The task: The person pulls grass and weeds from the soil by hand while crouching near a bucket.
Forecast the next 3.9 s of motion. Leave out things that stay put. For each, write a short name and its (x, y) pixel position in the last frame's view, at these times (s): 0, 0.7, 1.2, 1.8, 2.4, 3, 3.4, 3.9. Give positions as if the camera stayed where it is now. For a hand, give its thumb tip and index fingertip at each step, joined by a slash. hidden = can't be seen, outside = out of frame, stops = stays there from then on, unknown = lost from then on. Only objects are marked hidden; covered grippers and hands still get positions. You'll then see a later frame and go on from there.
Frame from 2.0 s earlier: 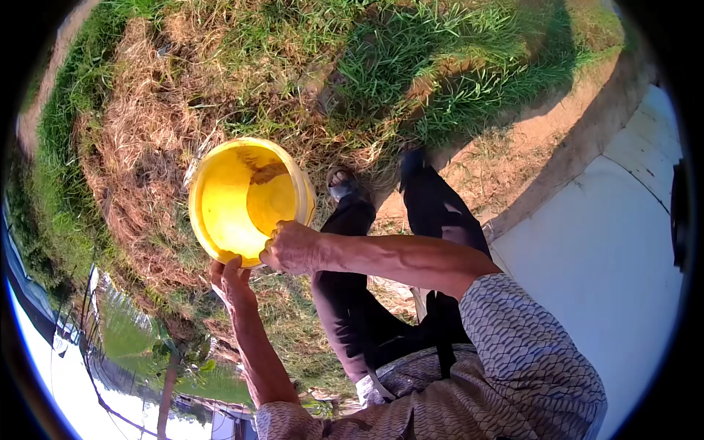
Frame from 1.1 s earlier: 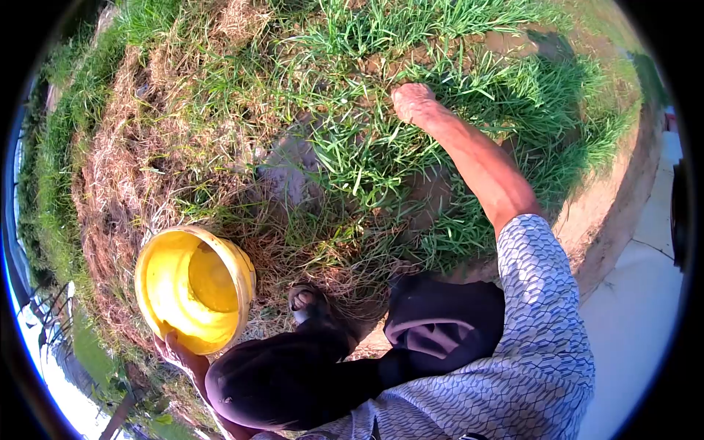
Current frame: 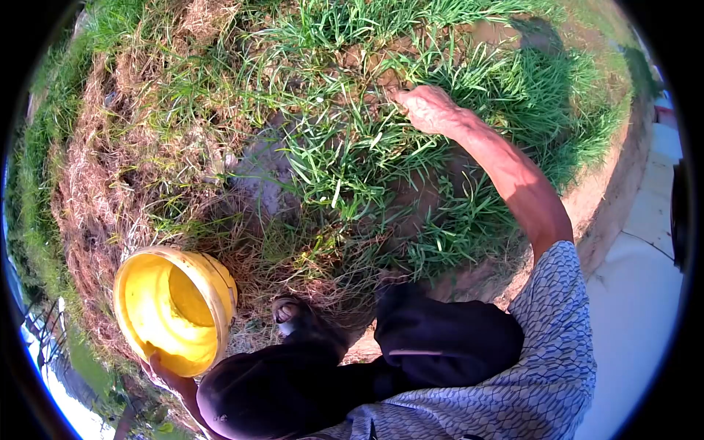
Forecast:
handful of grass and weeds: hidden hidden (411, 70) (412, 65) (382, 65) (340, 84) (360, 58) (364, 107)
right hand: (413, 111)/(405, 104) (398, 99)/(399, 99) (425, 88)/(426, 86) (418, 80)/(414, 71) (388, 75)/(384, 67) (345, 94)/(346, 87) (348, 65)/(366, 56) (368, 123)/(374, 119)

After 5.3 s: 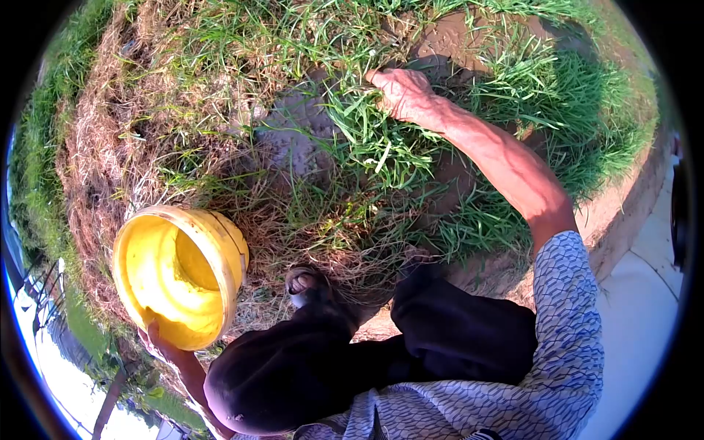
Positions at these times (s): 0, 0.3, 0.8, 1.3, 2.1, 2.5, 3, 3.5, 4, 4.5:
handful of grass and weeds: (373, 86) (382, 85) (385, 101) (396, 87) (336, 99) (321, 134) (341, 70) (338, 80) (356, 36) (260, 38)
right hand: (387, 99)/(371, 81) (382, 87)/(379, 73) (401, 117)/(404, 105) (391, 93)/(393, 99) (347, 107)/(332, 89) (334, 136)/(327, 122) (358, 75)/(359, 74) (354, 94)/(348, 76) (369, 44)/(366, 36) (246, 51)/(268, 58)

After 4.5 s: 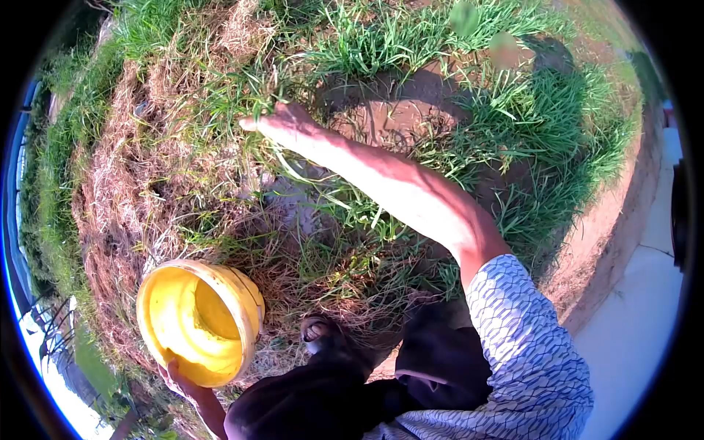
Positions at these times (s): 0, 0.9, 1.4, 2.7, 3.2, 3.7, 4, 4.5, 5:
small tuft of weeds: hidden hidden hidden (455, 168) (491, 166) (444, 183) (437, 180) (442, 173) (397, 221)
right hand: (252, 126)/(270, 133) (478, 191)/(475, 189) (464, 181)/(466, 179) (457, 176)/(455, 165) (491, 165)/(496, 157) (447, 190)/(443, 177) (438, 187)/(435, 176) (439, 186)/(442, 178) (399, 225)/(396, 221)

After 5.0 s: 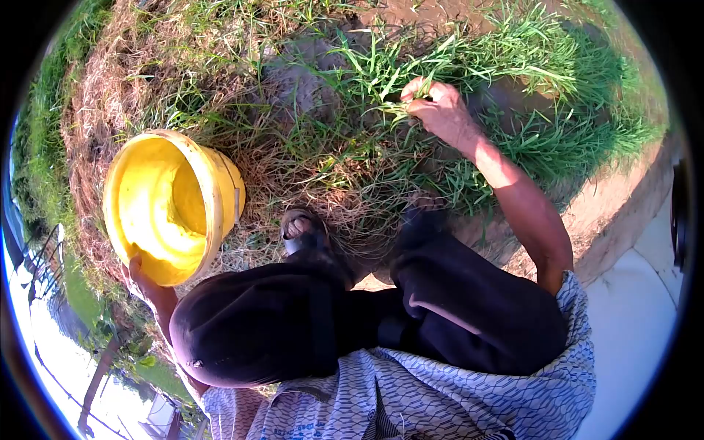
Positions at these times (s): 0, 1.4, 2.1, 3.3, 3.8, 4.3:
right hand: (412, 103)/(409, 100) (353, 152)/(354, 147) (380, 152)/(375, 136) (418, 148)/(414, 143) (456, 139)/(457, 138) (496, 119)/(495, 113)

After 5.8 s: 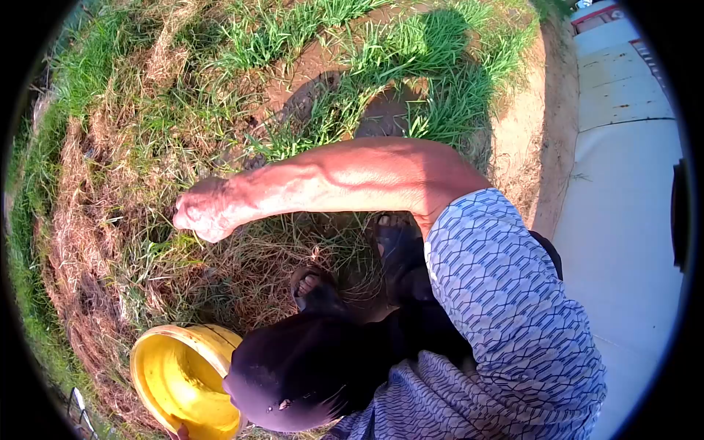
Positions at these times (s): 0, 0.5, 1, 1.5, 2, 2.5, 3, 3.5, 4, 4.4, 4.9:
yellow plastic bucket: hidden hidden (174, 363) (253, 258) stops
right hand: (203, 227)/(199, 225) (442, 116)/(443, 116) (482, 162)/(485, 162) (437, 179)/(426, 173) (468, 151)/(474, 135) (465, 134)/(464, 135) (496, 220)/(491, 223) (476, 127)/(474, 125) (480, 105)/(483, 98) (489, 148)/(486, 147) (441, 81)/(436, 79)

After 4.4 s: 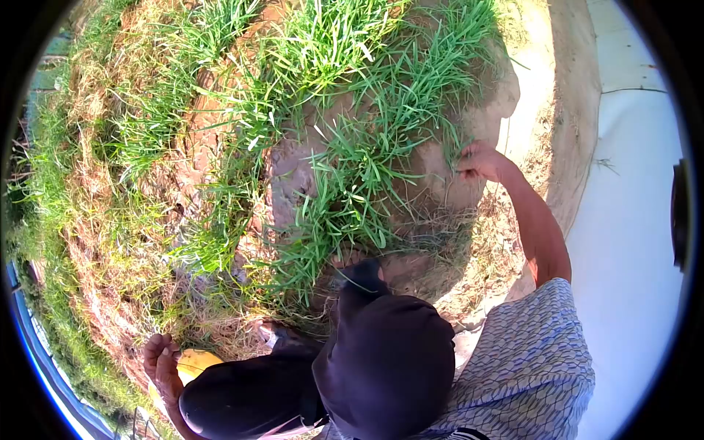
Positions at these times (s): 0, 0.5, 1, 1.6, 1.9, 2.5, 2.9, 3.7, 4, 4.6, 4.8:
left hand: (165, 350)/(157, 336) (169, 350)/(161, 335) (175, 360)/(169, 346) (180, 359)/(174, 344) (180, 356)/(176, 340) (183, 355)/(179, 339) (183, 350)/(180, 334) stops
right hand: (458, 170)/(455, 167) (352, 104)/(344, 102) (347, 88)/(351, 89) (373, 111)/(376, 108) (358, 104)/(367, 101) (349, 123)/(355, 120) (369, 83)/(370, 80) (371, 83)/(370, 79) (377, 69)/(378, 69) (387, 78)/(394, 74) (388, 81)/(391, 75)

